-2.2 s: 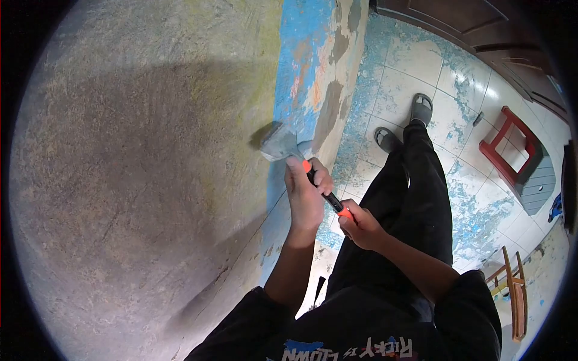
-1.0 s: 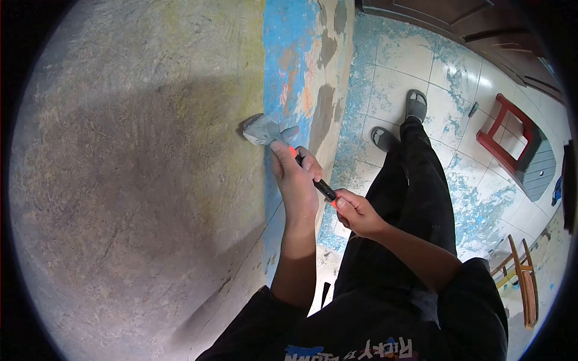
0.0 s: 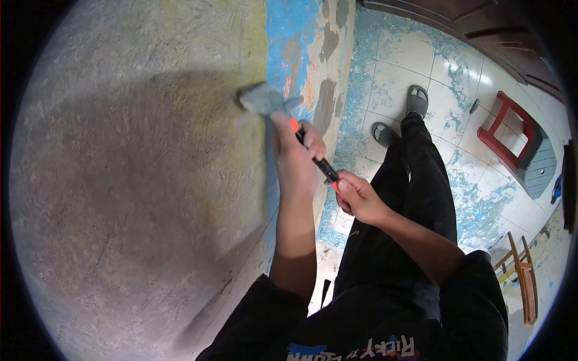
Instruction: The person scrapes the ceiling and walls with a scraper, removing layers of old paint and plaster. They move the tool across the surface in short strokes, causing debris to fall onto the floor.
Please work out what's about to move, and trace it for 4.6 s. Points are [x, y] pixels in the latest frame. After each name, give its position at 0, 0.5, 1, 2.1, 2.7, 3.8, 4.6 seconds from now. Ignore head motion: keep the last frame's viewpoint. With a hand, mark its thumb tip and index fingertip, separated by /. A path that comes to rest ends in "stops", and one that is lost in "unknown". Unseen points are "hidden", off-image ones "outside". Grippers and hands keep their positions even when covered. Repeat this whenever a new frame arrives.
metal scraper with black and orange handle: [297, 131] [302, 135] [301, 133] [301, 126] [303, 96] [302, 120] [303, 120]
left hand: [272, 112]/[304, 118] [274, 118]/[307, 138] [271, 113]/[306, 144] [272, 105]/[308, 137] [277, 71]/[308, 70] [271, 101]/[305, 105] [270, 102]/[313, 104]
right hand: [339, 181]/[331, 190] [342, 187]/[335, 197] [348, 181]/[332, 190] [345, 178]/[330, 188] [346, 155]/[336, 170] [350, 170]/[342, 183] [353, 169]/[349, 183]

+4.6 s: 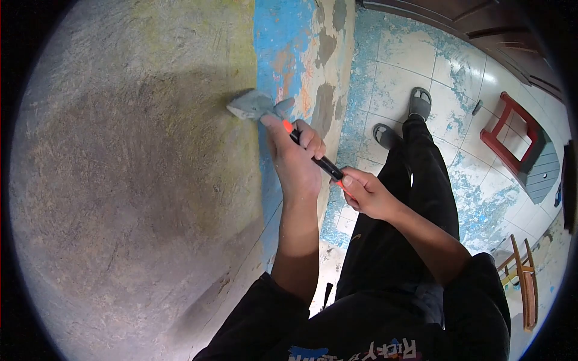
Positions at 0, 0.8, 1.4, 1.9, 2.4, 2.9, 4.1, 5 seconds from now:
metal scraper with black and orange handle: [293, 133] [292, 128] [290, 131] [290, 129] [295, 103] [324, 148] [263, 333] [279, 291]
left hand: [258, 118]/[301, 118] [260, 113]/[294, 101] [259, 115]/[293, 103] [256, 115]/[299, 109] [257, 85]/[299, 99] [281, 140]/[334, 151] [244, 358]/[268, 348] [257, 310]/[277, 301]
right hand: [342, 178]/[340, 191] [345, 174]/[339, 187] [346, 176]/[341, 187] [348, 174]/[344, 186] [355, 153]/[352, 167] [391, 186]/[392, 193] [304, 323]/[320, 315] [305, 291]/[308, 289]

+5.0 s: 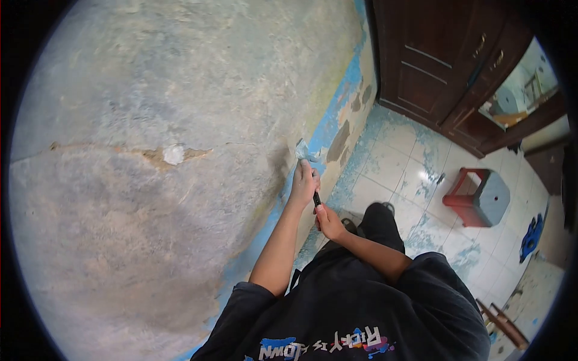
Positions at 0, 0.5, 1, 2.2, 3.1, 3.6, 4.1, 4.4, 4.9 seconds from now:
metal scraper with black and orange handle: [312, 175] [310, 181] [305, 179] [310, 174] [311, 174] [312, 172] [312, 170] [314, 167] [320, 152]
left hand: [304, 158]/[314, 170] [307, 164]/[318, 174] [304, 163]/[312, 174] [306, 159]/[315, 169] [306, 158]/[317, 166] [308, 156]/[318, 165] [308, 154]/[319, 162] [309, 152]/[320, 159] [316, 137]/[326, 146]
right hand: [319, 207]/[316, 217] [313, 214]/[313, 219] [308, 216]/[302, 219] [321, 209]/[316, 217] [322, 208]/[318, 215] [322, 208]/[316, 214] [323, 206]/[318, 212] [324, 202]/[318, 209] [329, 188]/[323, 196]

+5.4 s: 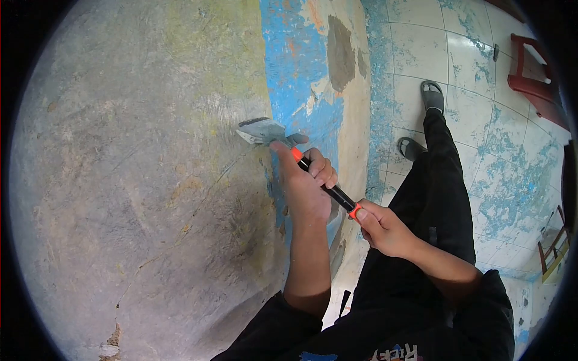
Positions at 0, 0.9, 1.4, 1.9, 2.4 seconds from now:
metal scraper with black and orange handle: [303, 162] [296, 120] [298, 124] [299, 125] [299, 118]
left hand: [271, 143]/[306, 139] [264, 97]/[302, 99] [268, 102]/[304, 101] [268, 103]/[305, 102] [268, 97]/[307, 96]
right hand: [359, 212]/[357, 225] [353, 181]/[352, 199] [356, 184]/[354, 205] [359, 183]/[358, 203] [361, 176]/[359, 196]

